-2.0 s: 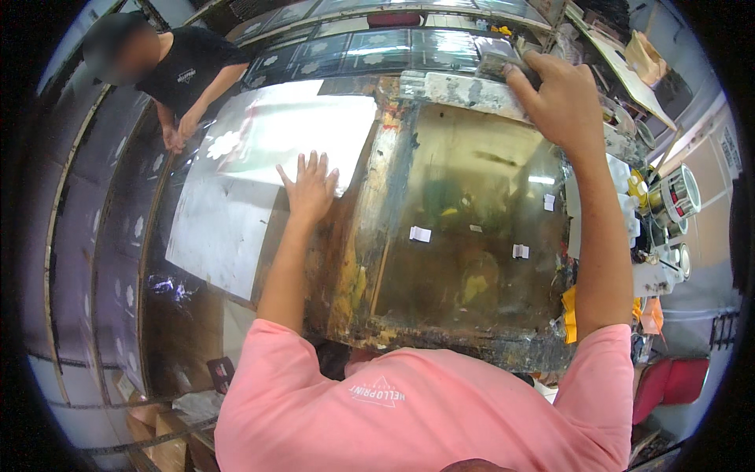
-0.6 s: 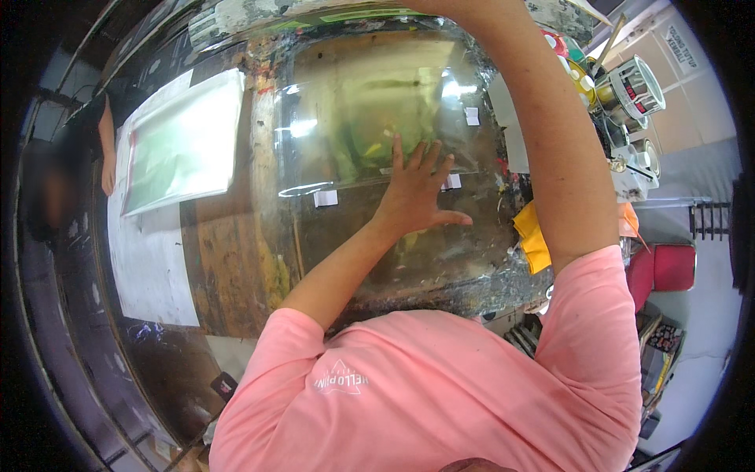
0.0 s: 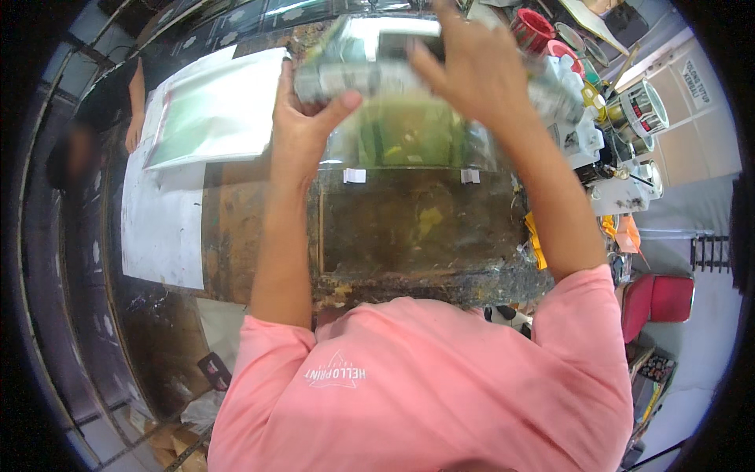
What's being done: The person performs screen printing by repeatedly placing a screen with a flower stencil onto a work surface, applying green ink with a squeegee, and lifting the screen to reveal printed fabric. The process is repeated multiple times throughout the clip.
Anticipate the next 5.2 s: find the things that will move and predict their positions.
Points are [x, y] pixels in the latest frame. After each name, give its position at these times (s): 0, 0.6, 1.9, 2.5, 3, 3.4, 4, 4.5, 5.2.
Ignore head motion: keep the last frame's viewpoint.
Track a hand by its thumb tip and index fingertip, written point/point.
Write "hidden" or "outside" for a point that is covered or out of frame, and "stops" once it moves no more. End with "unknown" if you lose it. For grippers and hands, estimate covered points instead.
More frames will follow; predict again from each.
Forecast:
screen printing frame with flower stencil: [419, 68] [417, 103] [424, 72] [436, 13] [425, 6] [423, 9] [428, 12] [428, 11] outside
wooden squeegee: [427, 50] [428, 159] [446, 111] outside outside outside outside outside outside
clear plastic sheet: [401, 130] hidden hidden [412, 108] [400, 87] [229, 95] [94, 156] stops
clear plastic sheet: hidden hidden hidden hidden hidden hidden [203, 110] [222, 103] [410, 110]
left hand: [365, 108]/[329, 76] [378, 201]/[335, 156] [373, 142]/[326, 114] [381, 176]/[341, 148] [332, 106]/[316, 82] [205, 119]/[193, 103] [254, 135]/[244, 123] [275, 109]/[274, 115] [483, 203]/[460, 141]
right hand: [414, 48]/[437, 30] [409, 171]/[416, 154] [420, 121]/[437, 102] outside outside outside outside outside outside

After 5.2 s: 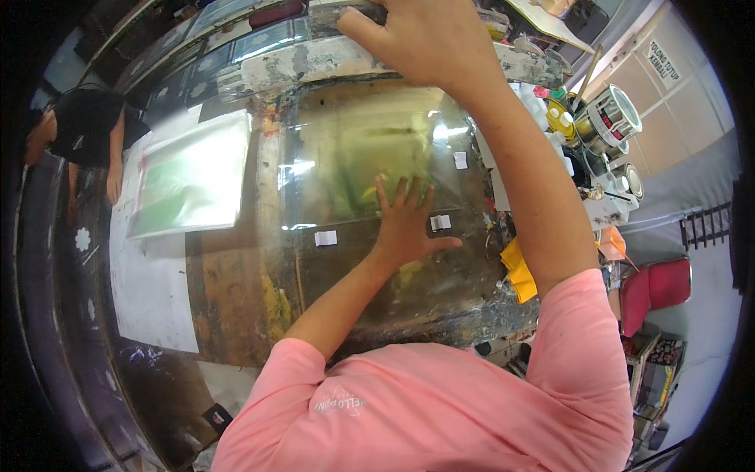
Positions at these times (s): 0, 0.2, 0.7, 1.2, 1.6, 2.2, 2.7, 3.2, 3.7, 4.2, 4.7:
screen printing frame with flower stencil: [372, 53] [364, 50] [352, 57] [380, 144] [382, 153] [381, 154] [384, 151] [377, 126] [374, 58] [356, 60] [349, 69]
wooden squeegee: [377, 14] [375, 12] [389, 104] [397, 175] [399, 222] [372, 95] [399, 191] [390, 104] [380, 21] [387, 18] [378, 36]
clear plastic sheet: [372, 165] [370, 166] [361, 168] hidden hidden hidden hidden [377, 183] [374, 166] [306, 160] [189, 182]
left hand: [457, 244]/[428, 184] [460, 247]/[433, 189] [460, 247]/[435, 195] [341, 220]/[305, 188] [352, 257]/[305, 216] [353, 259]/[301, 215] [348, 253]/[296, 214] [321, 194]/[262, 160] [354, 226]/[314, 200] [243, 185]/[223, 164] [168, 203]/[145, 197]
right hand: [352, 16]/[392, 24] [350, 12]/[391, 20] [354, 22]/[391, 21] [377, 181]/[392, 160] [386, 235]/[392, 218] [357, 106]/[368, 99] [376, 201]/[389, 185] [361, 110]/[387, 93] [352, 19]/[391, 26] [360, 26]/[384, 2] [369, 34]/[396, 22]

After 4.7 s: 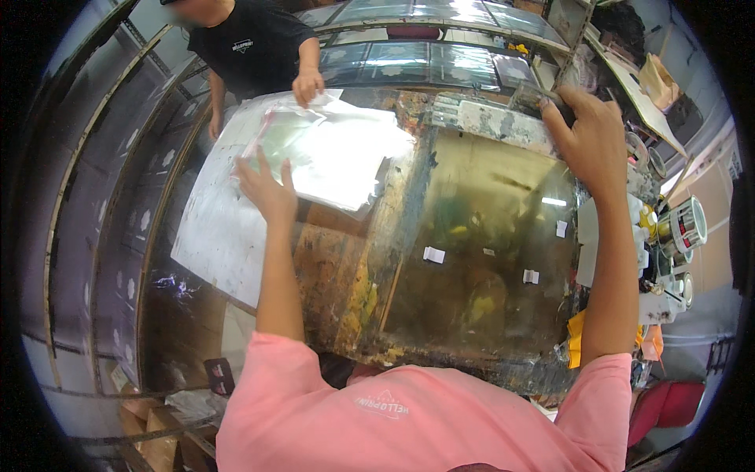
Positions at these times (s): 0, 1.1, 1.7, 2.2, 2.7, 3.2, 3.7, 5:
screen printing frame with flower stencil: [519, 123] [534, 124] [530, 120] [509, 196] [501, 201] [499, 200] [510, 199] [525, 117]
wooden squeegee: [549, 106] hidden hidden [520, 223] [502, 234] [504, 153] [504, 253] [549, 88]
clear plastic sheet: [336, 153] [256, 137] hidden hidden hidden hidden hidden hidden
clear plastic sheet: hidden [491, 208] [501, 213] hidden hidden hidden hidden [508, 202]
left hand: [290, 163]/[268, 147] [514, 292]/[506, 233] [529, 303]/[526, 241] [460, 245]/[428, 201] [443, 282]/[418, 232] [444, 281]/[414, 228] [440, 262]/[410, 219] [423, 191]/[413, 164]
right hand: [547, 103]/[561, 99] [540, 96]/[560, 106] [541, 87]/[560, 96] [502, 223]/[515, 212] [482, 242]/[493, 229] [486, 155]/[493, 149] [482, 254]/[501, 237] [545, 92]/[562, 90]

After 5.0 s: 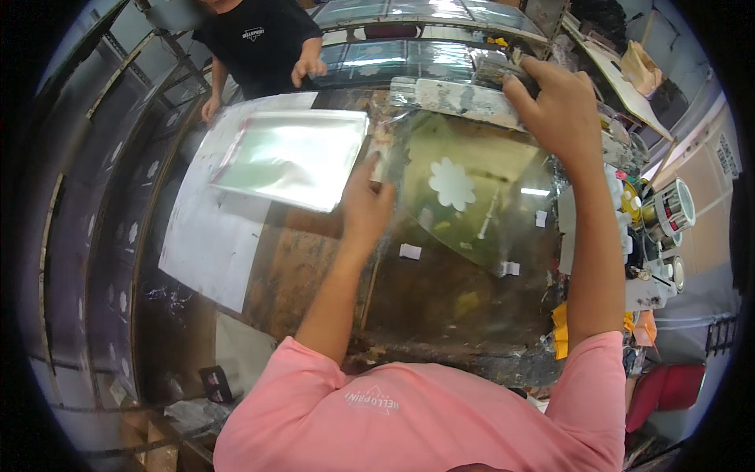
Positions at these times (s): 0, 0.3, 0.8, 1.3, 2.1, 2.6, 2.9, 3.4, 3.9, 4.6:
screen printing frame with flower stencil: [490, 103] [483, 96] [487, 100] [483, 102] [501, 101] [489, 110] [494, 165] [476, 188] [478, 144] [500, 138]
wooden squeegee: [513, 71] [512, 75] [516, 73] [516, 74] hidden hidden [508, 146] [487, 237] [532, 134] [499, 209]
clear plastic sheet: [451, 185] [305, 164] [214, 131] [214, 131] hidden hidden hidden hidden hidden hidden
clear plastic sheet: hidden hidden [287, 155] [354, 163] [465, 199] [464, 201] [467, 216] [461, 210] [456, 206] [470, 202]
left hand: [395, 184]/[384, 158] [268, 159]/[254, 141] [321, 185]/[313, 169] [411, 200]/[398, 193] [519, 294]/[509, 233] [493, 233]/[468, 186] [436, 185]/[409, 153] [430, 251]/[393, 206] [470, 301]/[456, 233] [462, 278]/[440, 216]
right hand: [508, 75]/[527, 73] [513, 75]/[526, 62] [512, 80]/[527, 67] [503, 82]/[521, 58] [503, 67]/[526, 78] [501, 86]/[527, 71] [493, 143]/[515, 111] [472, 241]/[485, 228] [502, 123]/[528, 130] [500, 109]/[527, 95]

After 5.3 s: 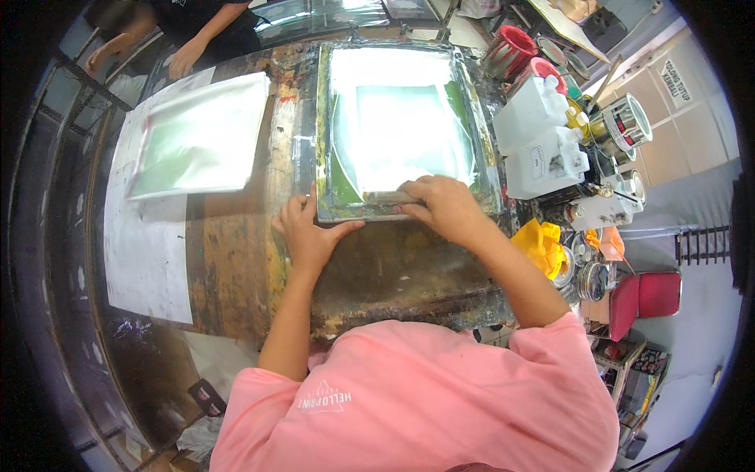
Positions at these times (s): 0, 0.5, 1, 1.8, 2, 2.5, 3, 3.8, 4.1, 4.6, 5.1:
screen printing frame with flower stencil: [401, 132] [398, 133] [400, 130] [417, 42] [416, 24] [426, 27] [409, 31] [400, 41] [417, 36] [400, 31] [385, 39]
wooden squeegee: [413, 198] [401, 97] [403, 106] [422, 3] outside outside outside [431, 7] [432, 2] hidden hidden
clear plastic sheet: hidden hidden hidden [401, 139] [401, 139] [412, 141] [242, 121] [143, 89] [143, 89] [143, 89] hidden
clear plastic sheet: hidden hidden hidden hidden hidden hidden hidden [193, 140] [297, 144] [396, 145] [396, 145]
left hand: [359, 225]/[315, 194] [357, 234]/[315, 193] [358, 227]/[309, 184] [343, 191]/[302, 154] [349, 216]/[309, 182] [345, 151]/[319, 127] [181, 151]/[165, 132] [209, 152]/[208, 151] [355, 162]/[338, 153] [456, 234]/[434, 172] [459, 233]/[439, 176]
right hand: [403, 208]/[407, 191] [377, 107]/[389, 96] [380, 118]/[391, 107] [402, 5]/[428, 8] outside outside outside/[436, 4] [411, 10]/outside [403, 5]/[433, 6] outside outside

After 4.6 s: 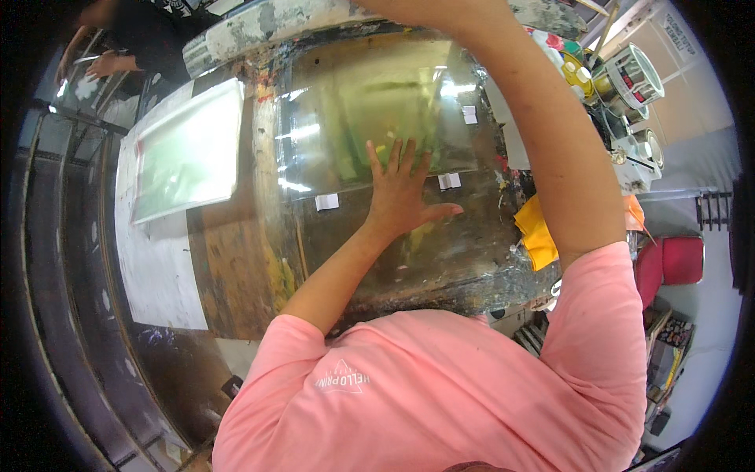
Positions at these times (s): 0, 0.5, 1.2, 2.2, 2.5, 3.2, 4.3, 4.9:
screen printing frame with flower stencil: [336, 12] [322, 24] [379, 114] [382, 112] [382, 111] [354, 10] [341, 16] [344, 25]
wooden squeegee: hidden hidden [400, 177] [379, 80] [405, 171] outside outside outside
clear plastic sheet: [372, 130] [370, 130] hidden hidden hidden [377, 121] [195, 140] [159, 81]
left hand: [457, 214]/[426, 150] [459, 213]/[431, 154] [353, 212]/[304, 180] [355, 219]/[297, 179] [349, 208]/[294, 175] [350, 202]/[303, 176] [173, 173]/[146, 169] [210, 177]/[206, 174]
right hand: outside outside [384, 190]/[395, 173] [359, 95]/[369, 82] [381, 179]/[398, 157] outside outside outside

